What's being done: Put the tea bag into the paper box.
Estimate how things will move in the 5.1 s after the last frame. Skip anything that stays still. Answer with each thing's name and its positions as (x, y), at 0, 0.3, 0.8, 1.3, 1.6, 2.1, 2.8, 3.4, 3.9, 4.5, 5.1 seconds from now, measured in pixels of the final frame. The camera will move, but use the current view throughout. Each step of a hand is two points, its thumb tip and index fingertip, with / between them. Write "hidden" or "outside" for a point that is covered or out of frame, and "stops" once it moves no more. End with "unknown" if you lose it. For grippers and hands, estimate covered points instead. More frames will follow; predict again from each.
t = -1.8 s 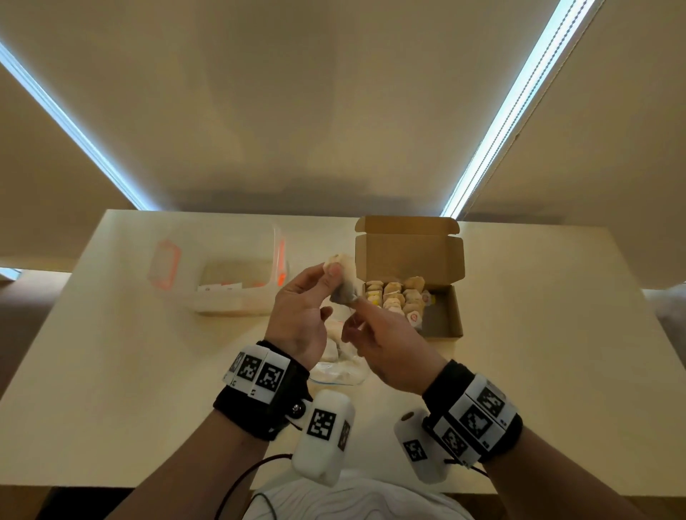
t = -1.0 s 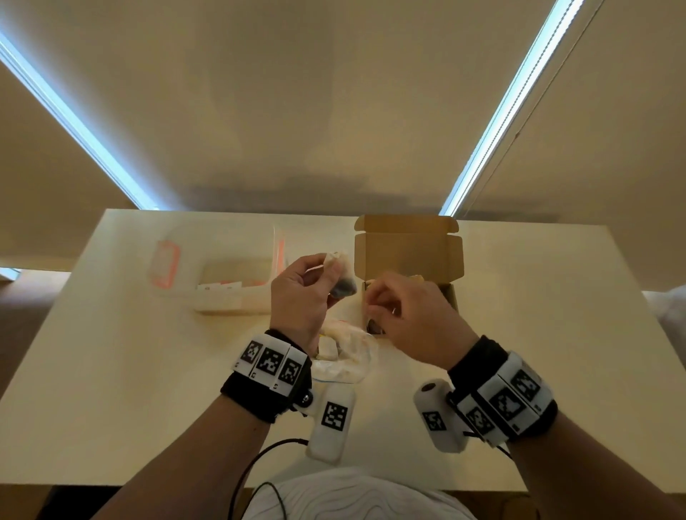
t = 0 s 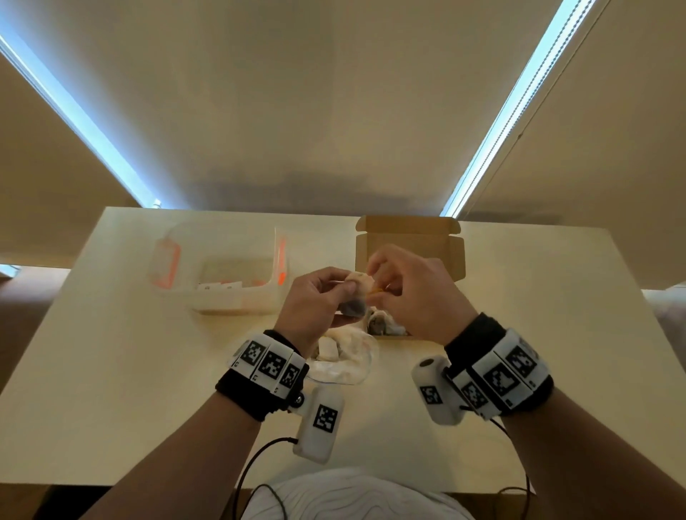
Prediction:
tea bag with yellow tag: (356, 294) (364, 301) (380, 293) (440, 287) (414, 320) stops
tea bag with yellow tag: hidden hidden hidden hidden hidden hidden hidden (307, 321) (315, 297) (346, 291) (441, 293)
left hand: (352, 283)/(360, 283) (358, 288)/(371, 292) (377, 286)/(386, 286) (370, 291)/(373, 283) (331, 306)/(336, 305) (321, 338)/(325, 340) (331, 362)/(340, 354) (320, 335)/(319, 334) (314, 293)/(334, 289) (322, 276)/(324, 293) (359, 288)/(360, 296)
right hand: (365, 293)/(362, 279) (370, 282)/(368, 278) (377, 298)/(378, 293) (440, 281)/(442, 281) (415, 319)/(418, 315) (414, 309)/(417, 305) (361, 344)/(353, 331) (370, 339)/(361, 327) (353, 305)/(353, 294) (353, 290)/(355, 275) (438, 294)/(441, 292)

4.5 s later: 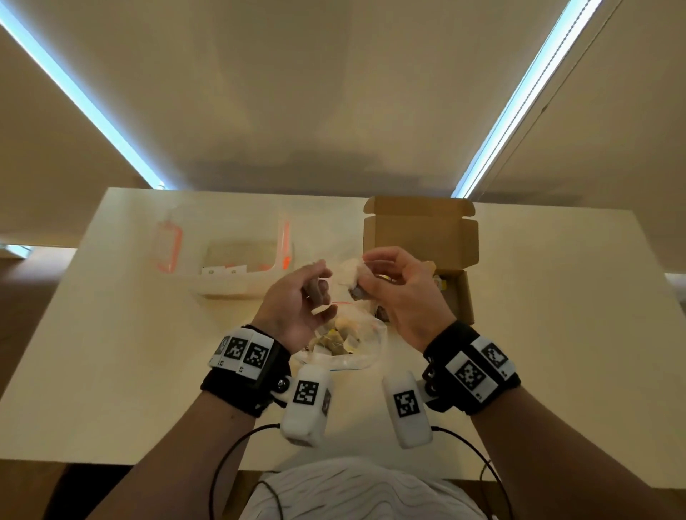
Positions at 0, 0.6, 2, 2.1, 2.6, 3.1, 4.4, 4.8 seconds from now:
tea bag with yellow tag: (352, 279) (452, 279) (405, 223) (394, 220) (408, 239) (412, 254) hidden hidden
white tea bag: hidden hidden hidden hidden hidden hidden (342, 284) (335, 260)
left hand: (327, 262)/(329, 280) (366, 274)/(367, 282) (399, 223)/(405, 225) (386, 219)/(391, 220) (399, 240)/(397, 222) (402, 251)/(413, 250) (348, 238)/(367, 263) (323, 233)/(343, 235)
right hand: (359, 277)/(361, 261) (448, 280)/(452, 278) (402, 285)/(394, 282) (405, 291)/(393, 291) (420, 256)/(422, 244) (415, 248)/(425, 238) (387, 302)/(391, 270) (347, 306)/(345, 307)

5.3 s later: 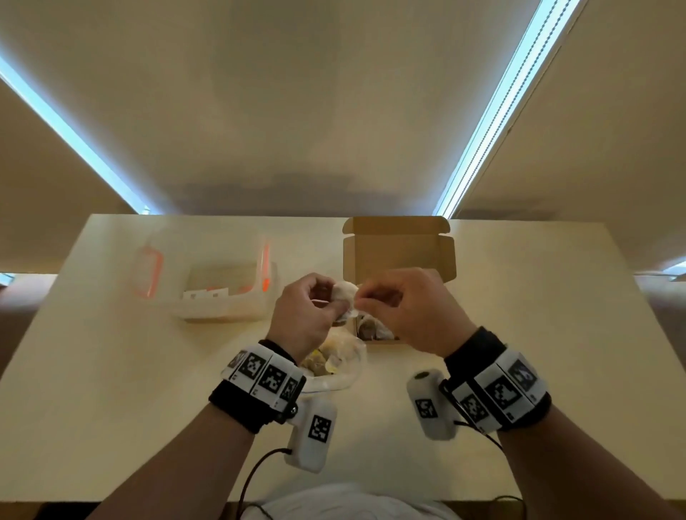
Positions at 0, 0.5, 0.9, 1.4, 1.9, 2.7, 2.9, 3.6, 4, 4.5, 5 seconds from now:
white tea bag: (343, 299) (375, 309) (391, 307) (390, 304) (388, 318) (386, 313) (386, 313) (386, 313) hidden hidden hidden
tea bag with yellow tag: hidden hidden hidden hidden hidden hidden hidden (283, 312) (268, 295) (289, 296) (360, 322)
clear zip bag of tea bags: (332, 360) (332, 360) (332, 360) (332, 360) (328, 349) (324, 354) (321, 352) (308, 363) stops
left hand: (348, 302)/(340, 289) (357, 310)/(360, 293) (390, 304)/(380, 305) (360, 306)/(354, 294) (305, 353)/(312, 354) (321, 363)/(322, 349) (313, 346)/(320, 338) (291, 298)/(298, 292) (288, 280)/(300, 280) (292, 272)/(296, 284) (287, 275)/(288, 282)
right hand: (356, 302)/(352, 301) (379, 292)/(376, 290) (400, 296)/(405, 295) (395, 305)/(395, 300) (394, 309)/(398, 302) (355, 337)/(349, 335) (358, 335)/(352, 333) (305, 361)/(304, 311) (330, 324)/(321, 301) (288, 325)/(309, 301) (350, 297)/(341, 297)

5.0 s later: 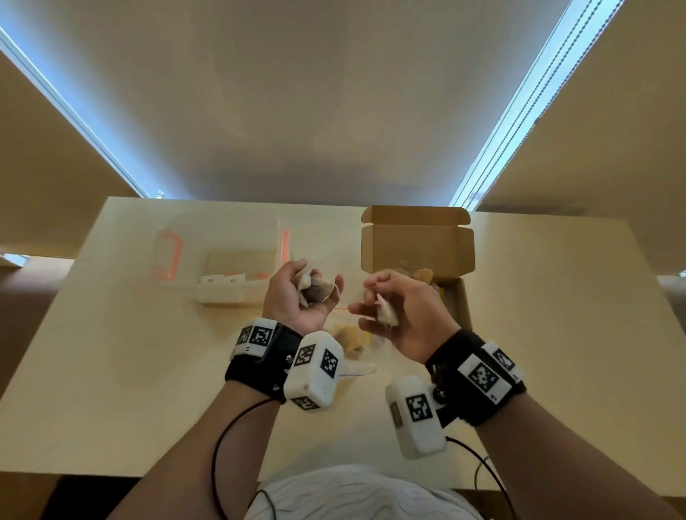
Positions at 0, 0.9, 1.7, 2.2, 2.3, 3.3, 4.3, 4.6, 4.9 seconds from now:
tea bag with yellow tag: (386, 310) (359, 280) (348, 263) (351, 244) (346, 242) (378, 283) (402, 306) (396, 313) (398, 314)
left hand: (311, 261)/(312, 268) (356, 266)/(358, 263) (341, 257)/(343, 259) (337, 240)/(338, 247) (334, 240)/(335, 241) (364, 266)/(373, 271) (343, 289)/(341, 291) (339, 286)/(339, 291) (336, 276)/(350, 285)
right hand: (376, 285)/(368, 284) (354, 301)/(362, 259) (374, 275)/(372, 279) (365, 284)/(353, 292) (363, 299)/(346, 300) (376, 266)/(390, 249) (404, 307)/(407, 307) (401, 312)/(407, 304) (377, 285)/(379, 279)

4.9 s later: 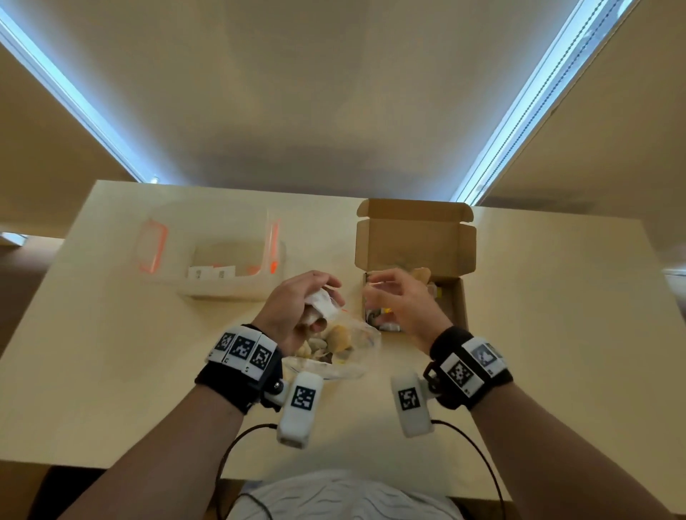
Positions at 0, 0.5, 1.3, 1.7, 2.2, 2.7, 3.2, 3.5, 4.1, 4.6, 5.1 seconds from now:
white tea bag with string: (319, 307) (322, 304) (366, 272) (350, 294) (449, 292) (438, 287) stops
tea bag with yellow tag: hidden hidden hidden hidden hidden hidden (307, 320) (296, 326) (308, 323) (349, 317) (345, 257)
left hand: (324, 277)/(339, 287) (303, 240)/(332, 281) (294, 277)/(294, 298) (352, 272)/(353, 276) (322, 298)/(325, 304) (320, 300)/(324, 306) (331, 284)/(350, 297) (316, 258)/(345, 288) (320, 289)/(329, 314) (348, 321)/(345, 326) (333, 252)/(351, 253)
right hand: (368, 288)/(371, 280) (311, 324)/(320, 287) (368, 253)/(376, 243) (347, 300)/(351, 287) (452, 296)/(456, 291) (442, 283)/(446, 295) (348, 331)/(340, 281) (343, 314)/(340, 310) (354, 265)/(346, 272) (395, 249)/(388, 254) (338, 312)/(332, 316)

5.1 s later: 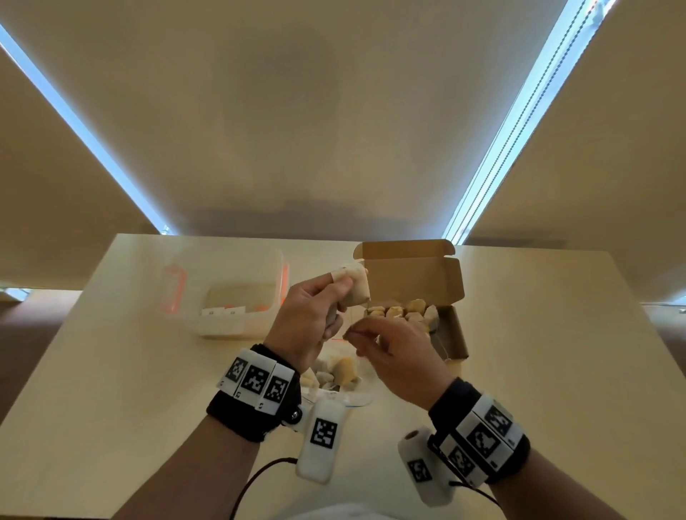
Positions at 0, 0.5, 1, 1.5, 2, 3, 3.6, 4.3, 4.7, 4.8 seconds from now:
tea bag with yellow tag: (353, 285) (349, 287) (350, 297) (367, 309) (366, 307) (436, 319) stops
greyish tea bag: hidden hidden hidden hidden hidden hidden hidden (324, 324) (348, 324) (357, 323)
left hand: (343, 281)/(357, 282) (345, 286)/(342, 277) (352, 297)/(353, 291) (362, 308)/(371, 307) (362, 302)/(376, 315) (338, 320)/(341, 323) (336, 325)/(339, 327) (313, 277)/(347, 292) (338, 309)/(352, 314) (343, 323)/(351, 321)
right hand: (349, 333)/(343, 337) (383, 324)/(368, 318) (389, 314)/(378, 302) (390, 298)/(384, 283) (371, 320)/(366, 310) (436, 319)/(440, 324) (433, 312)/(441, 321) (358, 332)/(350, 301) (343, 331)/(348, 314) (351, 325)/(358, 308)

